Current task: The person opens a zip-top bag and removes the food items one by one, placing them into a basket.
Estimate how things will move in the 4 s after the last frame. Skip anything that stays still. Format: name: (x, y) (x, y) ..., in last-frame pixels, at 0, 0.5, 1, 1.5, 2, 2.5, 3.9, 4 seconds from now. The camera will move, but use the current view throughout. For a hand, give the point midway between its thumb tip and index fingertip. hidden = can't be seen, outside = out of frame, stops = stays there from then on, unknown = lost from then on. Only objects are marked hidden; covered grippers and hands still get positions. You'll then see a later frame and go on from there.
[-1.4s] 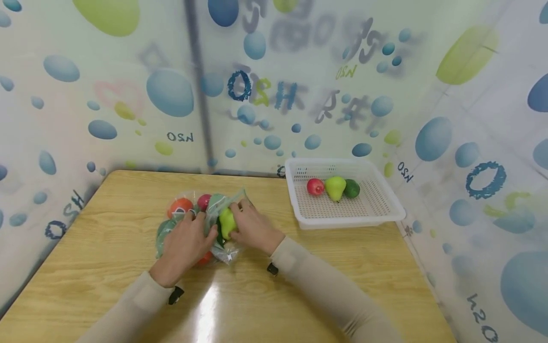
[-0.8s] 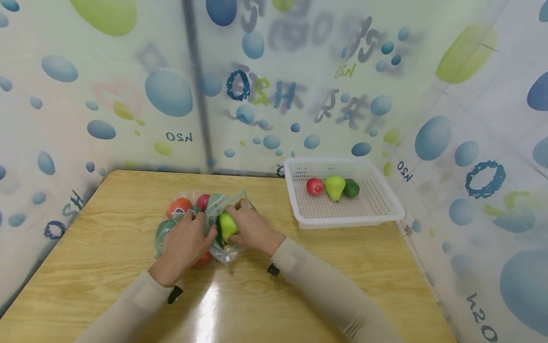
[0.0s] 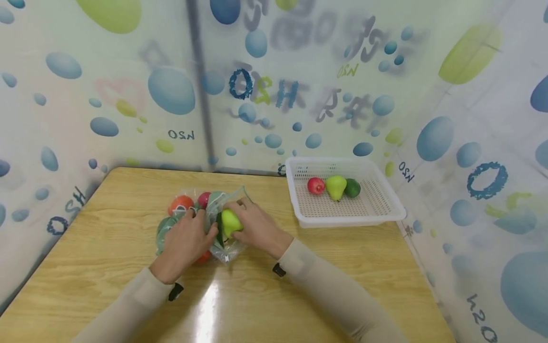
light green pear: (231, 222) (235, 216) (241, 212) (266, 200) (306, 188) (342, 188) (364, 206) (364, 206)
left hand: (205, 225) (202, 223) (204, 225) (202, 228) (201, 231) (198, 233) (202, 237) (202, 236)
right hand: (223, 222) (227, 216) (232, 212) (257, 200) (297, 188) (337, 186) (359, 199) (358, 198)

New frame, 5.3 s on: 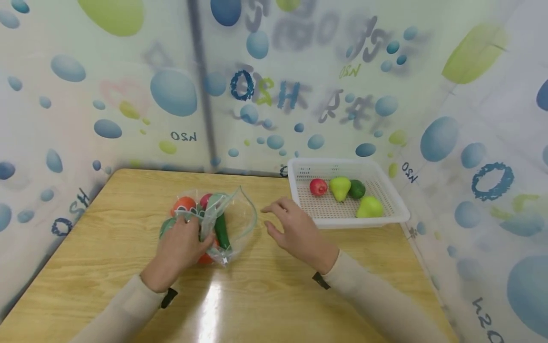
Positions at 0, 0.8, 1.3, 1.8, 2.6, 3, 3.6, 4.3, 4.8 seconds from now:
orange persimmon with green top: (207, 255) (214, 244) (215, 243) (214, 244) (217, 240) (224, 235) (242, 229) (284, 206) (322, 191)
left hand: (200, 237) (197, 234) (196, 232) (195, 234) (199, 232) (201, 229) (205, 222) stops
right hand: (260, 218) (210, 241) (205, 243) (201, 241) (205, 240) (211, 237) (230, 231) (271, 208) (312, 194)

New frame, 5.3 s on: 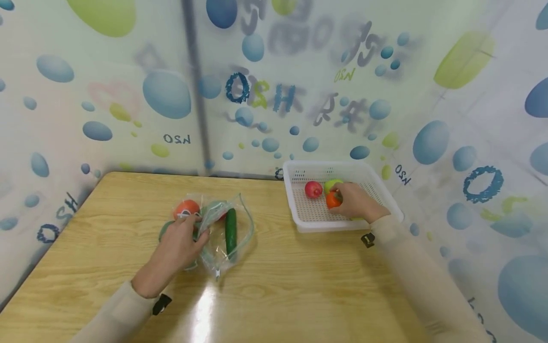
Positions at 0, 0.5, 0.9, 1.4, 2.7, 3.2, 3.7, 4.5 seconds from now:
orange persimmon with green top: (335, 199) (339, 207) (338, 209) (338, 211) stops
dark green cucumber: (231, 232) (231, 232) (231, 232) (231, 232) (231, 232) (230, 233) (231, 233) (234, 220)
right hand: (326, 202) (331, 209) (331, 209) (328, 205) (228, 235) (222, 236) (225, 231) (235, 226)

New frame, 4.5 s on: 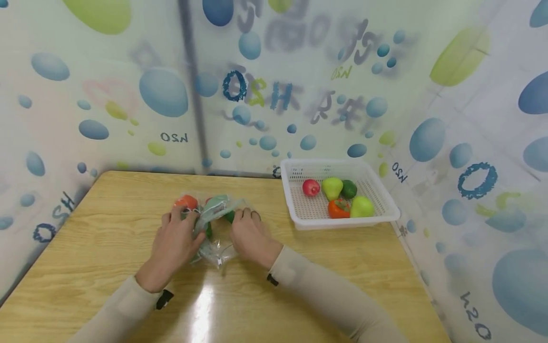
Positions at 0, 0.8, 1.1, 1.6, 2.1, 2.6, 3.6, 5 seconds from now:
dark green cucumber: (232, 218) (234, 223) (241, 219) (277, 194) (308, 179) (309, 191) (302, 202) (304, 203)
right hand: (233, 224) (240, 224) (249, 218) (282, 197) (309, 188) (305, 196) (294, 201) (237, 217)

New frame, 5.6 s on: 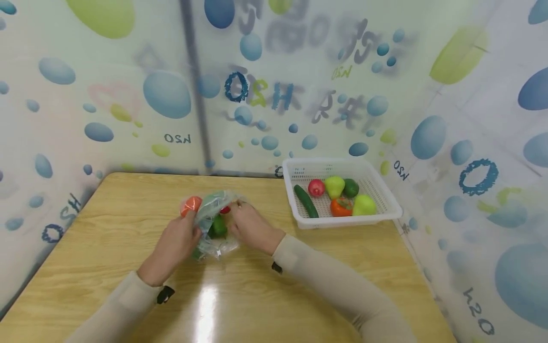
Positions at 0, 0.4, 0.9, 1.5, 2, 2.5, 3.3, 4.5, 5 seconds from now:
dark red round fruit: (224, 209) (227, 208) (230, 213) (229, 215) (232, 219) (242, 219) (308, 190) (320, 201) (320, 201)
left hand: (192, 226) (196, 225) (207, 219) (207, 220) (202, 218) (208, 218) (200, 226) (196, 226) (196, 215)
right hand: (223, 213) (223, 207) (221, 207) (220, 212) (225, 219) (233, 220) (299, 190) (314, 197) (291, 188)

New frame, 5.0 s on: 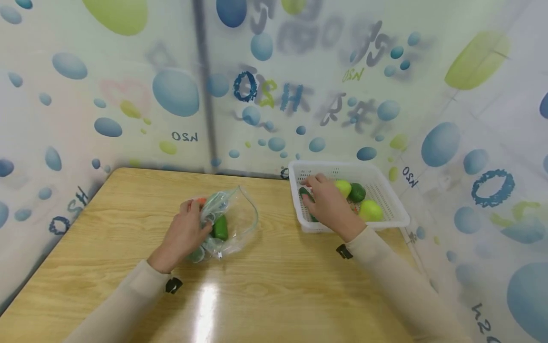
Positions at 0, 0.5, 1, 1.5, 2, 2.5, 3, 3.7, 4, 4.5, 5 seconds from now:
long green pepper: (221, 227) (221, 227) (225, 223) (227, 223) (231, 218) (232, 214) (236, 216) (274, 191) (299, 185) (312, 192) (310, 198)
right hand: (297, 190) (232, 226) (219, 228) (218, 233) (224, 227) (234, 220) (238, 219) (278, 195) (301, 189) (314, 202) (307, 202)

